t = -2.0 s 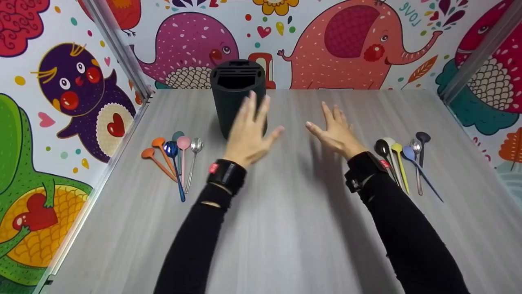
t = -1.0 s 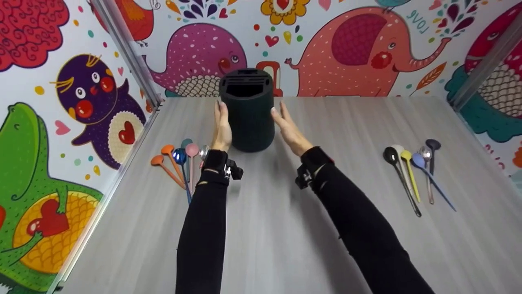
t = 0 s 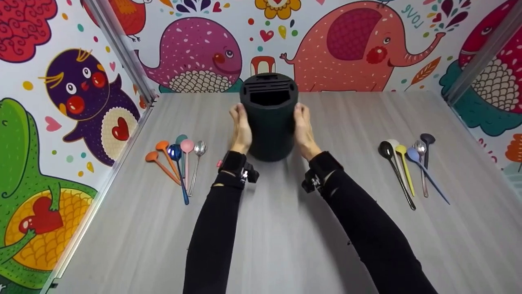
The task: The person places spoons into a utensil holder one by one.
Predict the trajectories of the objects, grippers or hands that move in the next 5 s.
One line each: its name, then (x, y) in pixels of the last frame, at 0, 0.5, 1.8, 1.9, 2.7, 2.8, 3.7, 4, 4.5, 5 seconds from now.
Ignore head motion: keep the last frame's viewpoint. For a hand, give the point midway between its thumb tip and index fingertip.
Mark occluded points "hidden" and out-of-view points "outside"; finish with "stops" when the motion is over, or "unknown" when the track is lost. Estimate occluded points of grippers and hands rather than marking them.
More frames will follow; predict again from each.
dark green utensil holder: (270, 118) (295, 126) (304, 133) stops
black spoon: (396, 172) (396, 172) (396, 172) (396, 172) (396, 172) (383, 145) (386, 139) (381, 144) (369, 157) (367, 117)
left hand: (240, 109) (260, 109) (276, 97) (278, 97) (278, 101) stops
right hand: (296, 109) (325, 107) (334, 119) (335, 119) (380, 145) (381, 149) (384, 141) (367, 135) (363, 112) (373, 69)

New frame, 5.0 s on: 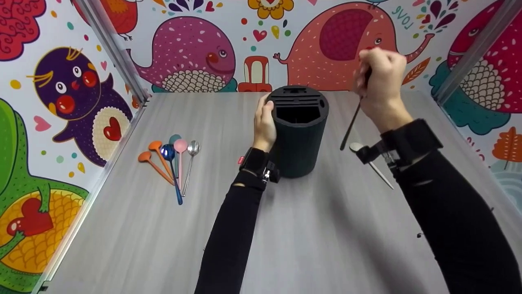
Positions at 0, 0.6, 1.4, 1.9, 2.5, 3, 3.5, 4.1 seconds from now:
black spoon: (356, 114) (343, 71) (327, 87) (320, 92) (310, 98) (314, 97) (320, 96) (321, 95)
right hand: (363, 68) (355, 31) (322, 79) (315, 86) (305, 90) (309, 93) (316, 84) (328, 82)

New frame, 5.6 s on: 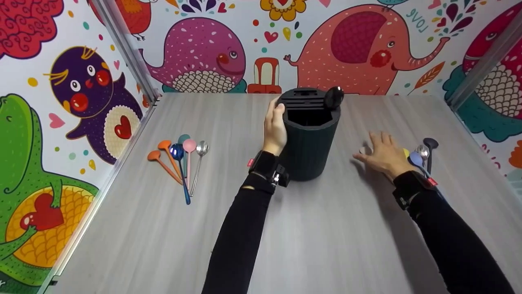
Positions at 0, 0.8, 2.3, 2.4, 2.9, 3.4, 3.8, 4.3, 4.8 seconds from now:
white spoon: (363, 151) (358, 152) (358, 170) (357, 169) (351, 161) (348, 146) (351, 129) (350, 108) (347, 98)
right hand: (360, 146) (357, 156) (338, 141) (338, 140) (343, 128) (347, 108) (359, 88) (369, 65) (368, 57)

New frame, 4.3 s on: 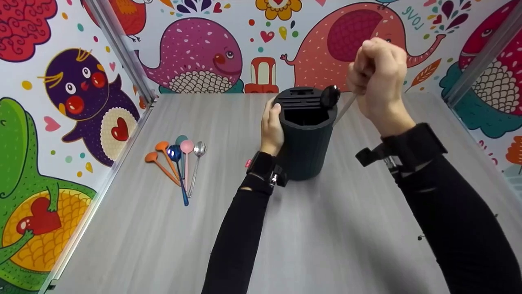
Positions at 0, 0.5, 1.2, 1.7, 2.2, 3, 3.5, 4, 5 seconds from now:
white spoon: (347, 107) (344, 97) (329, 112) (326, 118) hidden hidden hidden (305, 121) (308, 121)
right hand: (365, 63) (364, 56) (334, 85) (323, 96) (314, 97) (297, 106) (304, 107) (311, 104) (357, 102)

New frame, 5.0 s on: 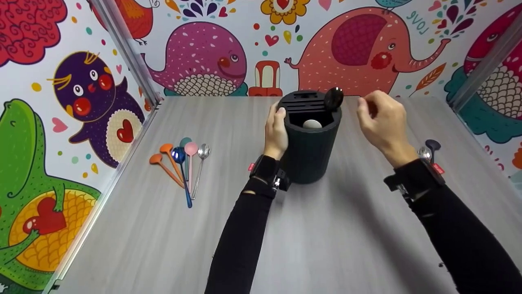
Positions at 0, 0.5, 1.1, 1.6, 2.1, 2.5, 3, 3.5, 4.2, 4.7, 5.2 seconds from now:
periwinkle blue spoon: (434, 176) (434, 176) (434, 176) (419, 166) (411, 160) (412, 158) (405, 155) (396, 150) (389, 179) (377, 180) hidden
right hand: (362, 106) (376, 118) (398, 132) (408, 152) (407, 164) (407, 162) (406, 154) (386, 151) (374, 149) (367, 139) (367, 121)

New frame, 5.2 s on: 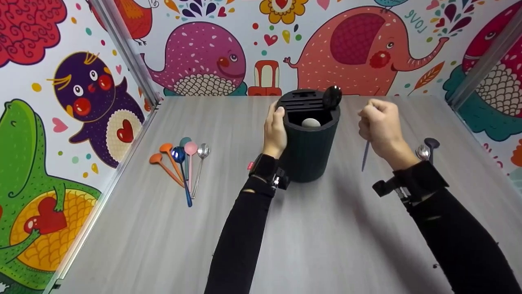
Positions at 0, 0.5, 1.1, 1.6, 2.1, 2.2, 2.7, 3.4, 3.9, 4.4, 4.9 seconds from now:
periwinkle blue spoon: (366, 151) (357, 140) (352, 115) (345, 100) (337, 108) (333, 111) (336, 97) (321, 109) (319, 116) (319, 117) hidden
right hand: (366, 119) (363, 106) (373, 78) (369, 66) (344, 83) (341, 86) (324, 99) (313, 110) (313, 115) (314, 116) (316, 123)

